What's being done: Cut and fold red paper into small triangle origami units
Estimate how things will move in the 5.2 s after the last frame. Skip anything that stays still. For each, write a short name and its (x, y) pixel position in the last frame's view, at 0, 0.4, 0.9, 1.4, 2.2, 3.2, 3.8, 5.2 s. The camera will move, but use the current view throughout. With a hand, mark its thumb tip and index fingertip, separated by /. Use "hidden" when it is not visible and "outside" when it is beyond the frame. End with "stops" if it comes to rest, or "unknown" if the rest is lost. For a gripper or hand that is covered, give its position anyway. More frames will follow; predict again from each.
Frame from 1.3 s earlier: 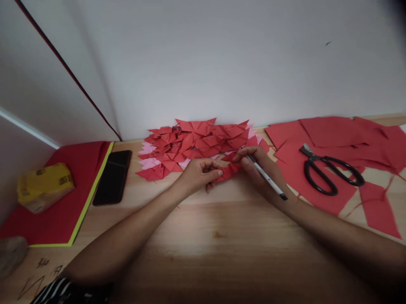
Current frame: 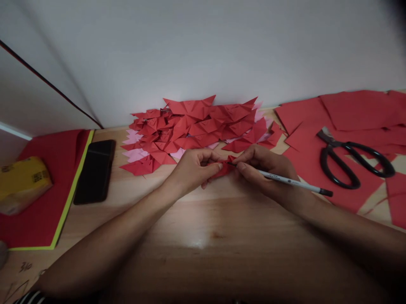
white marker pen: (284, 180) (284, 180) (283, 180) (283, 179) (282, 179) (283, 180) (283, 180) (275, 173)
right hand: (239, 168)/(240, 171) (238, 168)/(240, 171) (237, 168)/(240, 172) (239, 168)/(241, 172) (239, 168)/(240, 173) (239, 168)/(242, 173) (239, 168)/(241, 172) (242, 157)/(242, 151)

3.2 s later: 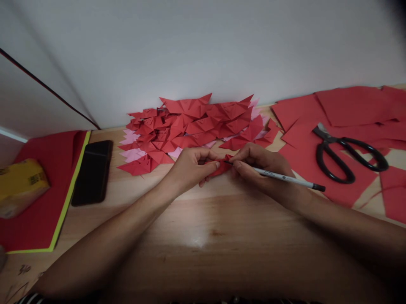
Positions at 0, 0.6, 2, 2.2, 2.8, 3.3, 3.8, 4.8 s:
white marker pen: (279, 176) (279, 176) (271, 170) (269, 169) (269, 168) (284, 186) (278, 181) (276, 180)
right hand: (236, 165)/(239, 171) (236, 165)/(238, 170) (239, 155)/(239, 149) (240, 154)/(238, 149) (239, 153)/(236, 149) (240, 170)/(240, 166) (237, 166)/(240, 171) (236, 168)/(240, 172)

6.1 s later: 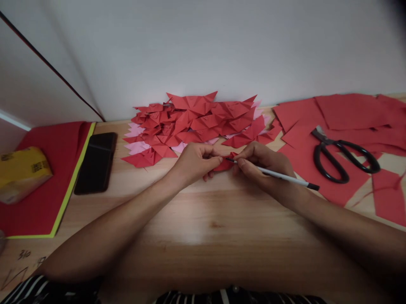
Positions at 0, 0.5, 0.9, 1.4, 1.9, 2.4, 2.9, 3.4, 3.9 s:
small red origami piece: (226, 163) (226, 163) (228, 161) (231, 158) (231, 148) (157, 100) (149, 109) hidden hidden
white marker pen: (276, 174) (276, 173) (273, 170) (274, 165) (283, 162) (280, 165) (279, 165) (277, 168) (275, 168)
left hand: (222, 160)/(225, 164) (222, 161)/(226, 164) (222, 161)/(227, 162) (224, 159)/(226, 157) (219, 154)/(215, 152) (144, 100)/(143, 98) (133, 102)/(135, 99) (181, 100)/(186, 91) (180, 103)/(183, 104)
right hand: (238, 162)/(241, 167) (239, 162)/(241, 167) (240, 155)/(240, 145) (242, 151)/(244, 145) (251, 142)/(252, 139) (248, 144)/(246, 142) (248, 145)/(245, 143) (248, 144)/(242, 145) (246, 147)/(241, 146)

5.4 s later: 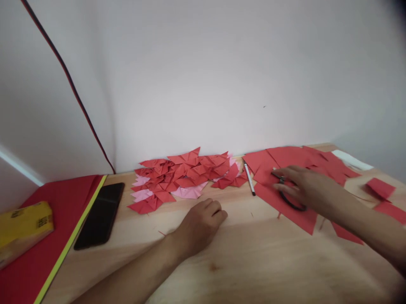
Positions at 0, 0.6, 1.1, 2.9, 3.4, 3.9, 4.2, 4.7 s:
red paper square: (289, 201) (283, 192) (304, 199) (223, 241) (218, 252) (215, 259) (213, 254) (202, 241)
black-handled scissors: (292, 189) (303, 193) stops
left hand: (218, 217)/(220, 222) (216, 215)/(220, 220) (220, 217)/(225, 218) (208, 236)/(204, 216) (202, 232)/(201, 223) (202, 235)/(202, 219) (198, 229)/(199, 217) (190, 224)/(192, 211)
right hand: (273, 180)/(273, 173) (296, 205)/(287, 206) (317, 204)/(323, 208) unknown

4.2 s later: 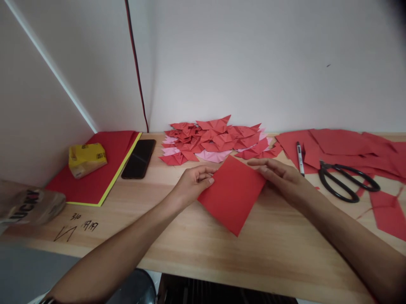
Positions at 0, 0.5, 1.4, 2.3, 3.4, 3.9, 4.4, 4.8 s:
red paper square: (233, 194) (229, 178) (217, 201) (222, 188) stops
left hand: (218, 180)/(221, 173) (212, 175)/(214, 167) (204, 172)/(208, 165) (219, 194)/(216, 202) (220, 199)/(227, 191) (220, 194)/(228, 188) (217, 193)/(226, 186) (211, 199)/(224, 188)
right hand: (258, 167)/(249, 165) (262, 189)/(253, 182) (254, 205)/(241, 209) (247, 194)/(251, 196) (259, 174)/(258, 183) (254, 184)/(256, 188) (253, 185)/(259, 192) (253, 186)/(259, 193)

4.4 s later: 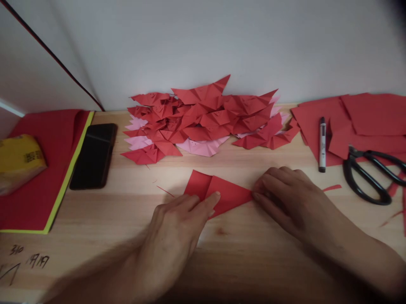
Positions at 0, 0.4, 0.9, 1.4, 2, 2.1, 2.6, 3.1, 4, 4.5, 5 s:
red paper square: (216, 193) (216, 193) (216, 193) (215, 193) (217, 193) (217, 193) (217, 193) (215, 192) (211, 203) (202, 194) (215, 195)
left hand: (206, 211)/(219, 197) (199, 214)/(217, 197) (196, 216)/(218, 199) (195, 214)/(216, 198) (196, 216)/(216, 200) (194, 217)/(216, 201) (195, 218)/(216, 200) (240, 243)/(245, 203) (201, 277)/(199, 220) (259, 261)/(255, 200) (229, 246)/(226, 197)
right hand: (257, 193)/(263, 200) (256, 194)/(262, 201) (260, 194)/(261, 199) (275, 209)/(252, 193) (252, 247)/(227, 218) (254, 247)/(232, 217) (261, 239)/(247, 211) (275, 240)/(245, 216) (256, 241)/(245, 217) (255, 238)/(245, 223) (258, 238)/(245, 216)

